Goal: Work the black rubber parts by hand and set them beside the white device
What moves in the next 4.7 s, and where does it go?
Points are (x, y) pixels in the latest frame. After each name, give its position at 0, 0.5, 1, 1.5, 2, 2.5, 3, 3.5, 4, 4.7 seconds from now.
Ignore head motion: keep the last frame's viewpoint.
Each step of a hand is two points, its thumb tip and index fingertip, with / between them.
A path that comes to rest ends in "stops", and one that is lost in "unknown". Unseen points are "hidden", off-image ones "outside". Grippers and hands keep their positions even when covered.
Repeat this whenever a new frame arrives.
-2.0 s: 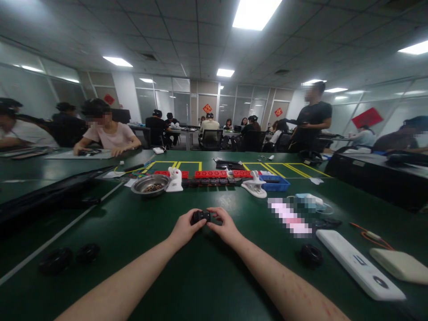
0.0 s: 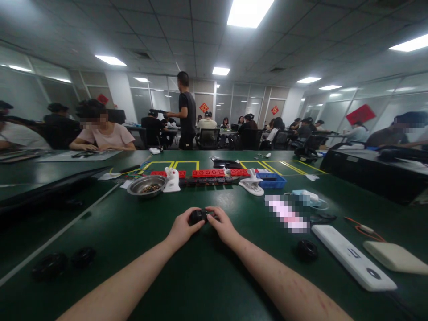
black rubber wheel-shaped part: (199, 217) (199, 218) (200, 220) (199, 217) (201, 220) (200, 219) (201, 220) (203, 221) (199, 218) (201, 228)
left hand: (203, 221)/(202, 211) (205, 223)/(203, 212) (205, 224)/(204, 213) (203, 221)/(202, 211) (205, 227)/(205, 212) (205, 223)/(204, 212) (205, 225)/(204, 214) (206, 227)/(207, 212) (204, 221)/(203, 213) (210, 242)/(209, 220)
right hand: (208, 216)/(206, 209) (208, 214)/(207, 220) (211, 210)/(207, 213) (206, 218)/(205, 213) (211, 210)/(210, 224) (227, 198)/(231, 189) (247, 199)/(255, 197) (212, 208)/(211, 225) (207, 216)/(207, 213) (198, 227)/(202, 218)

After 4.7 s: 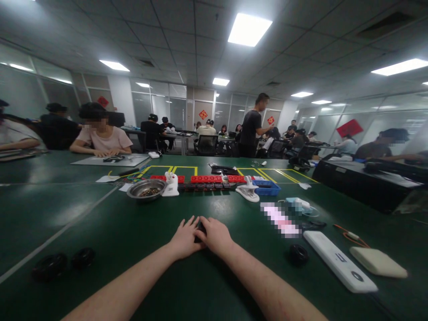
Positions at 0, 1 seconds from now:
black rubber wheel-shaped part: (200, 232) (325, 268)
left hand: (208, 246)/(207, 225) (247, 295)/(253, 265)
right hand: (198, 230)/(201, 222) (319, 269)/(316, 254)

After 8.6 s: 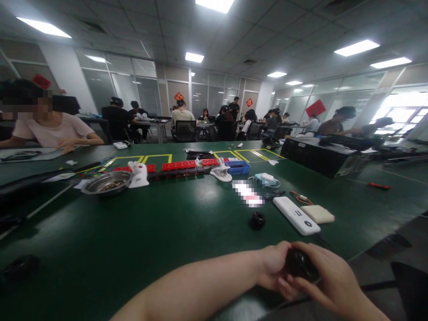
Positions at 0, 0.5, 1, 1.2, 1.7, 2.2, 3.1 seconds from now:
black rubber wheel-shaped part: (300, 265) (295, 253) (295, 252) (290, 245) (287, 248) (292, 241) (280, 215)
left hand: (295, 248)/(301, 272) (298, 245)/(290, 249) unknown
right hand: (297, 276)/(293, 248) (298, 253)/(294, 248) (294, 247)/(293, 241) (299, 244)/(292, 239) (286, 249)/(286, 237) (301, 243)/(296, 231) (276, 213)/(280, 202)

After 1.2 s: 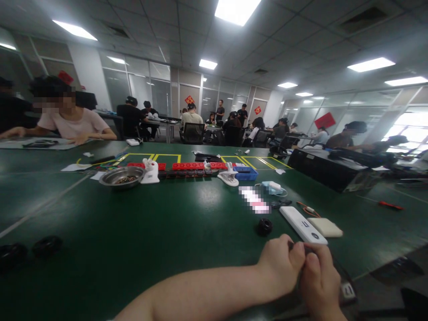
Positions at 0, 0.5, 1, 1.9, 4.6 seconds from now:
black rubber wheel-shaped part: (301, 251) (299, 255) (305, 246) (288, 223) (279, 225)
black rubber wheel-shaped part: (11, 255) (11, 255) (11, 255) hidden (146, 201)
left hand: (299, 243)/(299, 255) (293, 244)/(293, 260) (305, 238)/(301, 247) (267, 300)/(270, 268) (191, 272)/(196, 250)
right hand: (309, 253)/(301, 248) (296, 256)/(296, 245) (313, 250)/(307, 240) (283, 222)/(288, 212) (143, 206)/(145, 199)

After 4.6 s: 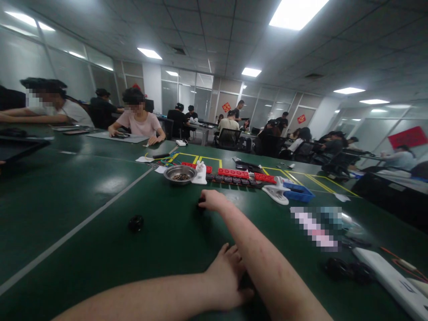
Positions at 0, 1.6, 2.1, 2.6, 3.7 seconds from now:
black rubber wheel-shaped part: (202, 202) (257, 233) (253, 235) (253, 231) (240, 224)
left hand: (255, 295)/(256, 269) (252, 222)/(250, 223) (250, 228)/(242, 225) (247, 220)/(240, 229) (230, 210)/(231, 223)
right hand: (201, 206)/(202, 200) (256, 218)/(250, 228) (249, 222)/(247, 238) (252, 222)/(243, 227) (236, 235)/(239, 214)

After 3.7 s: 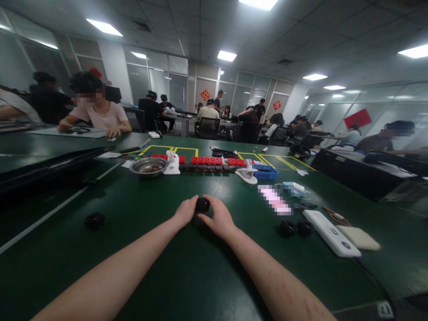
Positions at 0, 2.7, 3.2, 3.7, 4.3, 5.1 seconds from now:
black rubber wheel-shaped part: (202, 205) (204, 212) (203, 212) (204, 212) (207, 197) (207, 195)
left hand: (197, 195)/(200, 207) (205, 200)/(205, 206) (207, 200)/(206, 206) (208, 202)/(206, 207) (209, 189)/(209, 196) (209, 192)/(208, 194)

